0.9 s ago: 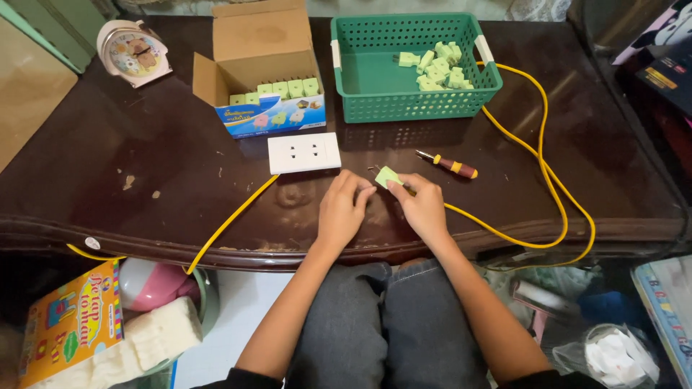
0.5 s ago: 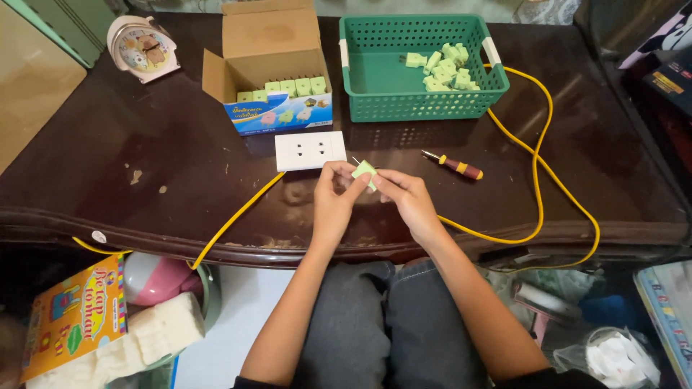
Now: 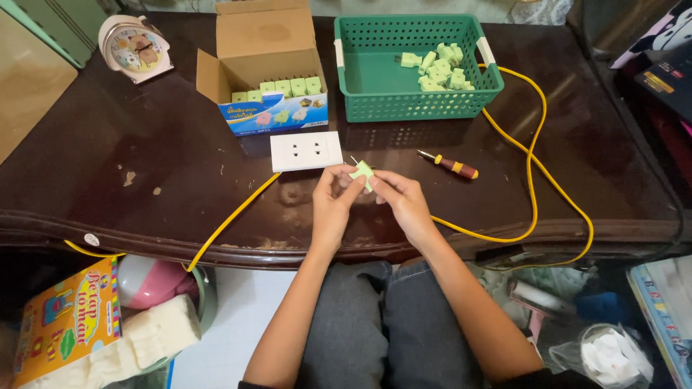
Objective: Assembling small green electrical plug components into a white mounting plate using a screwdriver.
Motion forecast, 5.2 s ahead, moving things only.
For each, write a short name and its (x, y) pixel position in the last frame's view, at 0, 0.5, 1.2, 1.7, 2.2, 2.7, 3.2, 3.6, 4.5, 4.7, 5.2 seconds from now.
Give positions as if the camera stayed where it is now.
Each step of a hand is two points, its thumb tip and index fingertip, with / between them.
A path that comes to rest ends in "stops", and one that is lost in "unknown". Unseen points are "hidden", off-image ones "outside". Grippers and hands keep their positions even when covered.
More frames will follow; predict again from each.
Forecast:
light green two-pin plug: (362, 174) (364, 173) (376, 166) (376, 162) (347, 151) (341, 156) (348, 160) stops
maroon and yellow screwdriver: (452, 165) (452, 165) (452, 165) (452, 165) (452, 165) (452, 165) (452, 165) (452, 165) (386, 176) (378, 186) (377, 184)
left hand: (365, 178)/(356, 170) (367, 178)/(356, 170) (380, 184)/(370, 166) (385, 190)/(377, 169) (354, 163)/(347, 151) (341, 164)/(339, 158) (345, 165)/(349, 159) (348, 168)/(354, 164) (343, 168)/(345, 164) stops
right hand: (367, 178)/(362, 172) (372, 179)/(365, 175) (383, 169)/(373, 167) (382, 169)/(376, 165) (354, 183)/(347, 159) (369, 168)/(374, 166) (360, 161)/(358, 159) (359, 164)/(360, 161) (372, 184)/(383, 160) (365, 190)/(375, 178) (367, 185)/(371, 181)

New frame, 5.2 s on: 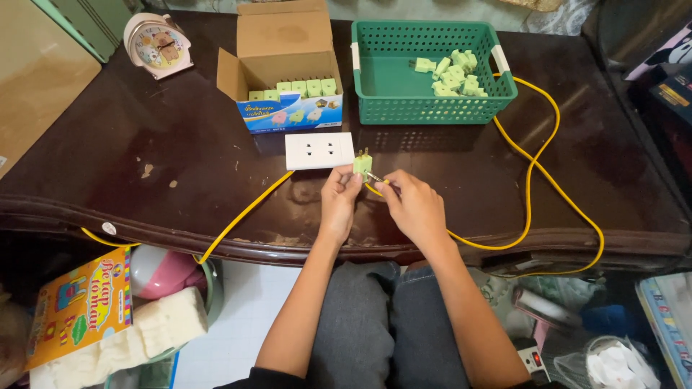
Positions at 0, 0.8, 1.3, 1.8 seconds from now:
right hand: (380, 187)/(385, 183) (383, 185)/(387, 188) (370, 200)/(393, 188) (386, 179)/(388, 202)

